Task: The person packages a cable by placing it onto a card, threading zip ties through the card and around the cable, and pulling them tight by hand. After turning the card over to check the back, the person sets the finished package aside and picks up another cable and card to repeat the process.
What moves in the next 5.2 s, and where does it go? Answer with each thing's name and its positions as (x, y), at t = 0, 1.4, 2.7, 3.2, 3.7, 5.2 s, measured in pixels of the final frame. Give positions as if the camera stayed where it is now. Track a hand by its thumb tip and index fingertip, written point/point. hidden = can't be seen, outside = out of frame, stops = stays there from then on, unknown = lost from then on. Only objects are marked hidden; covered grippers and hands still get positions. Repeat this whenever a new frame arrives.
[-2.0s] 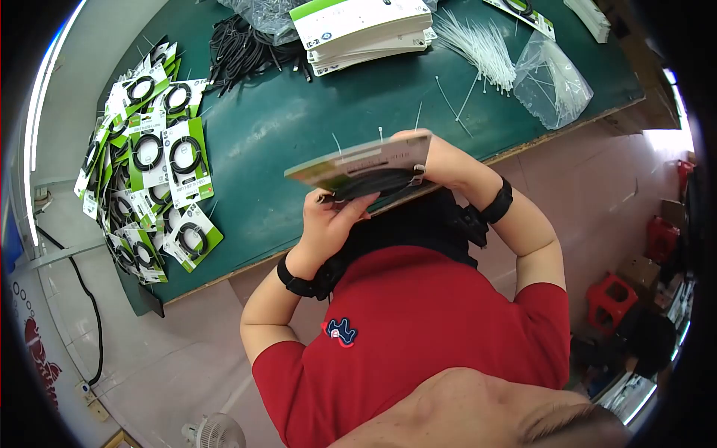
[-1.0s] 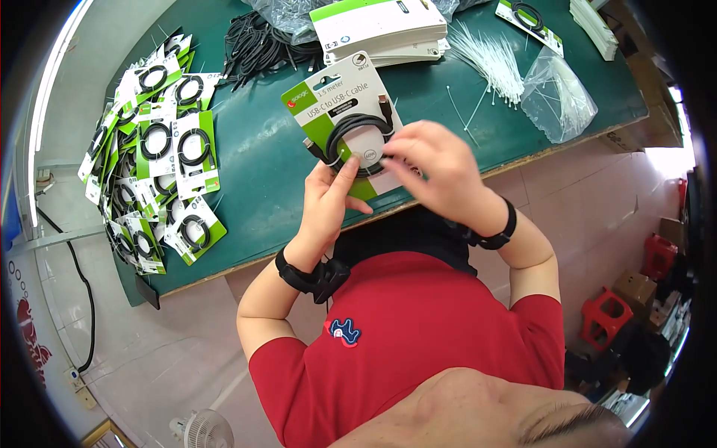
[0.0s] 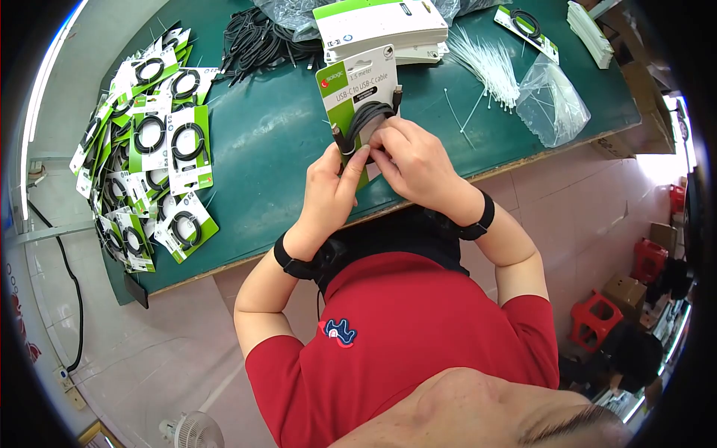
green and white card with zip-tied cable: (363, 114) (386, 128) (360, 130) stops
left hand: (363, 153)/(359, 157) (353, 159)/(351, 140) (348, 137)/(356, 154) stops
right hand: (375, 148)/(379, 143) (398, 153)/(390, 157) (385, 157)/(387, 150) (385, 155)/(389, 149) stops

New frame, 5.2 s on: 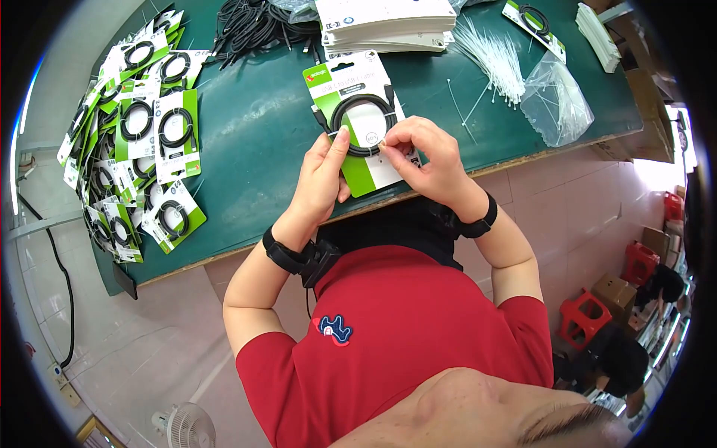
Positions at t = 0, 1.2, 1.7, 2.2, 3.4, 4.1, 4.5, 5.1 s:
green and white card with zip-tied cable: (358, 122) (357, 120) (383, 177) (418, 261) (407, 262) (356, 116) (401, 138) (396, 142)
left hand: (341, 127)/(353, 140) (339, 125)/(350, 140) (362, 182)/(360, 167) (382, 226)/(387, 222) (379, 225)/(376, 222) (346, 155)/(346, 145) (354, 161)/(361, 144) (338, 165)/(353, 139)
right hand: (386, 149)/(392, 145) (387, 155)/(393, 146) (412, 146)/(408, 137) (407, 204)/(401, 195) (395, 200)/(392, 195) (407, 144)/(395, 147) (388, 164)/(375, 170) (397, 143)/(374, 146)

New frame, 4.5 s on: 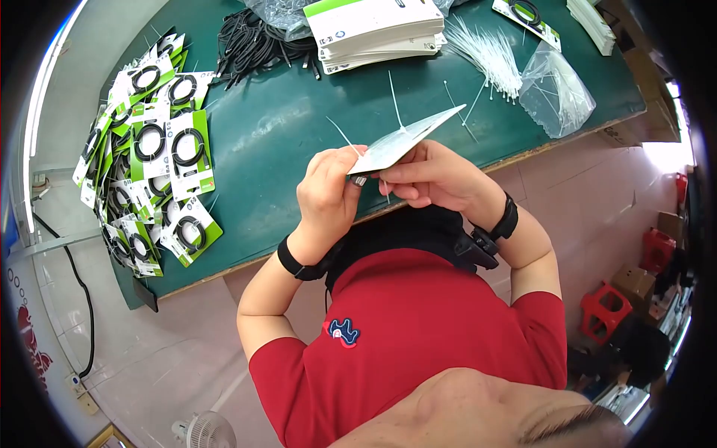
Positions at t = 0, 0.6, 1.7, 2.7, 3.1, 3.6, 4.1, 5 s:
green and white card with zip-tied cable: (398, 143) (390, 148) (334, 129) (329, 139) (335, 130) (336, 135) (335, 139) (227, 126)
left hand: (357, 169)/(361, 152) (342, 174)/(353, 149) (332, 138)/(345, 143) (330, 142)/(347, 147) (323, 144)/(346, 144) (323, 152)/(345, 152) (334, 165)/(347, 156) (254, 147)/(257, 150)
right hand: (386, 169)/(375, 176) (394, 149)/(373, 153) (378, 157)/(380, 152) (378, 168)/(375, 163) (389, 171)/(383, 149) (389, 179)/(383, 159) (383, 176)/(376, 155) (368, 150)/(368, 151)

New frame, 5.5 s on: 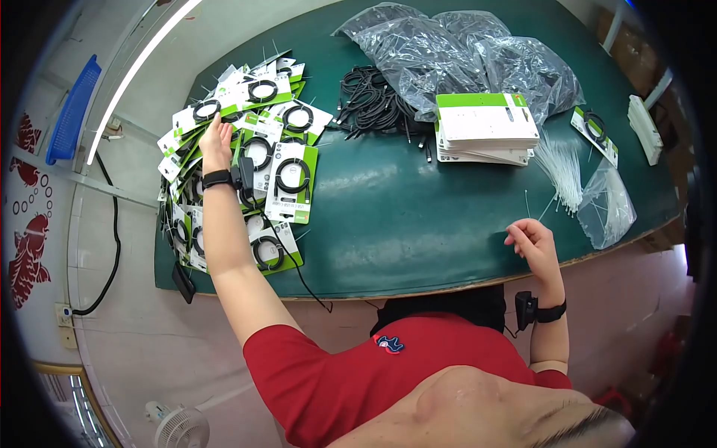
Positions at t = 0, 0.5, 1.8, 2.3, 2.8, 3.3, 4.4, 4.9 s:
green and white card with zip-tied cable: (206, 111) (272, 91) stops
coiled black cable: hidden hidden (435, 230) (431, 228) (450, 229) (458, 229) (463, 236) (464, 239)
left hand: (217, 112)/(222, 115) (318, 100)/(312, 88) (416, 254)/(427, 242) (399, 229)/(413, 223) (426, 229)/(442, 226) (431, 226)/(440, 205) (435, 200)/(462, 198) (445, 204)/(462, 197)
right hand: (512, 229)/(509, 232) (505, 224)/(503, 226) (468, 229)/(457, 219) (472, 236)/(461, 221) (471, 227)/(454, 217) (476, 220)/(464, 224) (479, 221)/(461, 213) (481, 219)/(466, 204)

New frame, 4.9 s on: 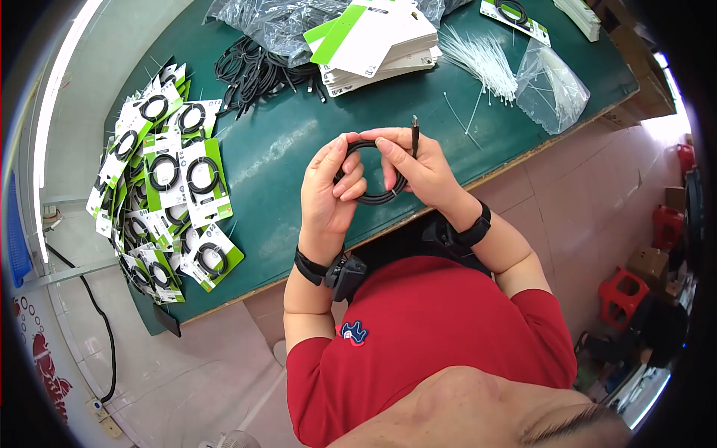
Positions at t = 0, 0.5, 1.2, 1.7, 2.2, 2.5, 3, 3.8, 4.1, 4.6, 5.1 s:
coiled black cable: (372, 171) (377, 154) (380, 165) (393, 193) (390, 183) (386, 178) (367, 177) (371, 192) (368, 195) (385, 217) (419, 191)
left hand: (333, 142)/(352, 126) (339, 142)/(354, 118) (354, 146)/(373, 131) (377, 174)/(394, 159) (360, 157)/(378, 146) (356, 153)/(376, 146) (325, 151)/(348, 151) (335, 166)/(357, 174) (330, 166)/(348, 173) (364, 167)/(377, 182) (409, 135)/(423, 146)
right hand: (382, 142)/(361, 132) (398, 125)/(374, 113) (398, 138)/(373, 131) (399, 160)/(383, 170) (393, 139)/(403, 179) (387, 134)/(400, 172) (377, 130)/(385, 178) (367, 153)/(386, 190) (374, 166)/(375, 188) (426, 221)/(416, 212) (455, 224)/(458, 222)

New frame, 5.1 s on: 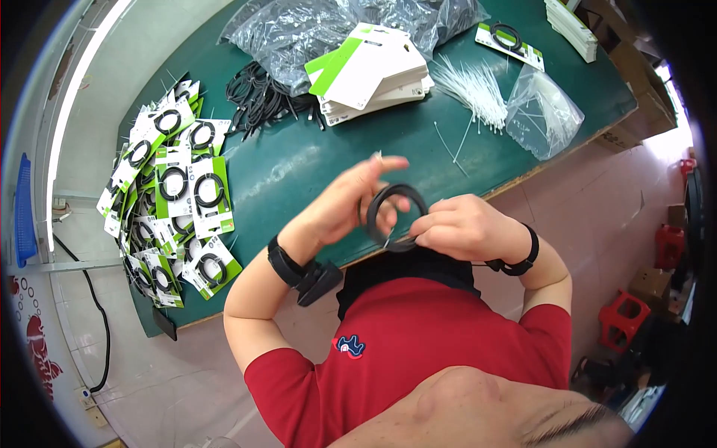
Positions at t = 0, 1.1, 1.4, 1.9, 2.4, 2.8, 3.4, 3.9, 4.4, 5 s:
coiled black cable: (397, 216) (377, 204) (365, 218) (364, 215) (366, 213) (366, 212) (364, 207) hidden hidden hidden
green and white packaging card: (358, 65) (374, 210) (374, 217) (374, 214) (376, 215) (382, 213) (383, 210) (392, 230) (392, 236) (391, 248)
white zip tie: (449, 149) (449, 149) (449, 149) (449, 149) (449, 149) (442, 143) (436, 142) (393, 170) (374, 190) (359, 206)
left hand: (387, 165)/(402, 175) (366, 240)/(372, 233) (369, 250)/(372, 245) (370, 248)/(373, 240) (370, 247)/(375, 235) (369, 245)/(373, 233) (368, 237)/(370, 228) (356, 220)/(359, 214) (362, 223)/(365, 219) (367, 233)/(370, 230)
right hand: (431, 248)/(432, 246) (392, 223)/(391, 215) (388, 235)/(382, 227) (389, 232)/(383, 226) (402, 203)/(397, 196) (452, 148)/(452, 143) (439, 143)/(436, 142) (385, 187)/(380, 183) (376, 194)/(371, 191) (374, 210)/(356, 193)

